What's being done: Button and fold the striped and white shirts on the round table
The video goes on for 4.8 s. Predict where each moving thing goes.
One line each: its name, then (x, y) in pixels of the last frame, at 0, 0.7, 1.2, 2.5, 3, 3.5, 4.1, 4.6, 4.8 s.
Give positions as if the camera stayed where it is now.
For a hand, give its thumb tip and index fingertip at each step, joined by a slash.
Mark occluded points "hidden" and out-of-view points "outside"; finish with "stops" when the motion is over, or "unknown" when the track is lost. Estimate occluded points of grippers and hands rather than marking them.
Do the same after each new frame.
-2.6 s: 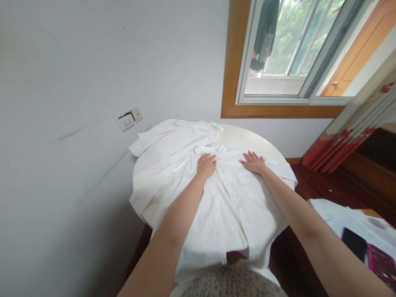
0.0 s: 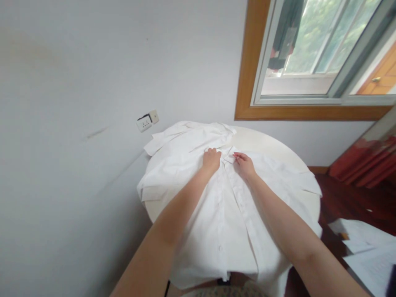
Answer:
left hand: (217, 159)/(219, 159) (216, 160)/(220, 158) (219, 160)/(219, 159) (220, 159)/(218, 159) (221, 160)/(217, 163) (227, 193)/(220, 194) (195, 158)/(190, 156) (200, 162)/(204, 159) (208, 173)/(211, 167)
right hand: (237, 158)/(233, 154) (231, 162)/(226, 159) (228, 160)/(223, 157) (225, 159)/(225, 161) (226, 156)/(225, 158) (218, 161)/(221, 159) (221, 159)/(222, 158) (223, 158)/(224, 153) (219, 166)/(217, 161)

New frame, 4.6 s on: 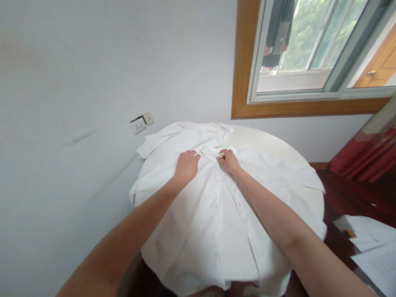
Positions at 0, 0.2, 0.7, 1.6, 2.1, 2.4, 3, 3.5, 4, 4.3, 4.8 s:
left hand: (195, 162)/(200, 159) (205, 174)/(207, 167) (186, 177)/(186, 169) (225, 202)/(227, 187) (249, 216)/(253, 199) (250, 218)/(253, 200) (215, 161)/(219, 159) (219, 162)/(221, 159) (222, 161)/(219, 160) stops
right hand: (220, 157)/(221, 153) (216, 166)/(214, 161) (215, 182)/(214, 171) (239, 177)/(235, 168) (257, 166)/(258, 159) (241, 165)/(240, 158) (229, 158)/(226, 155) (227, 158)/(224, 160) (227, 159)/(227, 154) (226, 159)/(228, 156) (225, 158)/(226, 161)

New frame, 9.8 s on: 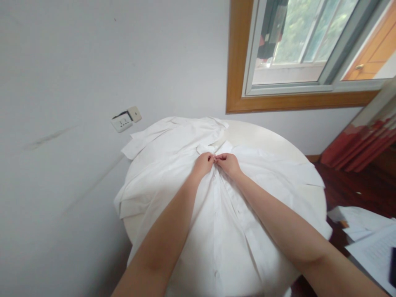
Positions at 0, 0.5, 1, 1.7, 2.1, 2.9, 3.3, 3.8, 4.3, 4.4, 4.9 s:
white button-up shirt: (222, 214) (222, 214) (222, 213) (222, 213) (223, 213) (223, 210) (223, 207) (223, 191) (225, 199) stops
left hand: (213, 156)/(214, 162) (211, 155)/(213, 159) (211, 155)/(213, 159) (212, 155)/(213, 160) (213, 156)/(215, 160) (196, 152)/(194, 148) (199, 150)/(194, 151) (193, 130)/(195, 128) (205, 153)/(207, 148) (210, 161)/(209, 156) (212, 166)/(211, 159)
right hand: (216, 161)/(214, 160) (218, 160)/(215, 158) (218, 158)/(215, 159) (217, 159)/(218, 159) (217, 155)/(217, 159) (236, 148)/(235, 143) (231, 149)/(235, 148) (231, 125)/(233, 124) (227, 147)/(224, 142) (226, 154)/(223, 151) (226, 164)/(226, 157)

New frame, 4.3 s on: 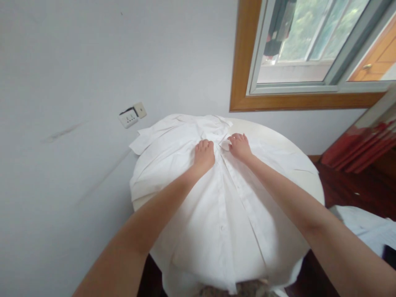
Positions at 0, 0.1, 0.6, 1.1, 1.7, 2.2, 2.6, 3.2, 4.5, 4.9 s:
left hand: (210, 150)/(212, 145) (214, 158)/(214, 153) (216, 163)/(215, 156) (219, 161)/(216, 161) (222, 163)/(218, 162) (222, 163)/(217, 161) (222, 162)/(218, 162) (217, 159)/(215, 162) (221, 162)/(218, 163) (219, 160)/(218, 165)
right hand: (231, 145)/(228, 140) (230, 152)/(227, 149) (230, 161)/(230, 154) (234, 160)/(232, 158) (227, 165)/(230, 161) (228, 163)/(230, 162) (230, 158)/(229, 160) (222, 157)/(221, 163) stops

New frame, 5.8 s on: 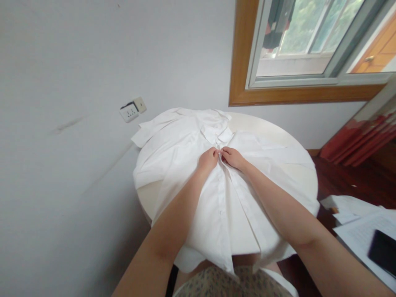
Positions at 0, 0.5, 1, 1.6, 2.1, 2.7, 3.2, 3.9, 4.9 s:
left hand: (217, 151)/(217, 155) (216, 151)/(217, 156) (216, 150)/(217, 156) (216, 152)/(216, 156) (215, 151)/(217, 157) (216, 150)/(216, 154) (217, 153)/(216, 154) (222, 181)/(217, 180) (225, 172)/(223, 179)
right hand: (222, 152)/(222, 157) (222, 154)/(220, 156) (221, 155)/(219, 155) (221, 155)/(218, 155) (218, 151)/(220, 156) (220, 149)/(221, 156) (220, 150)/(221, 158) (230, 178)/(234, 177) (229, 167)/(233, 176)

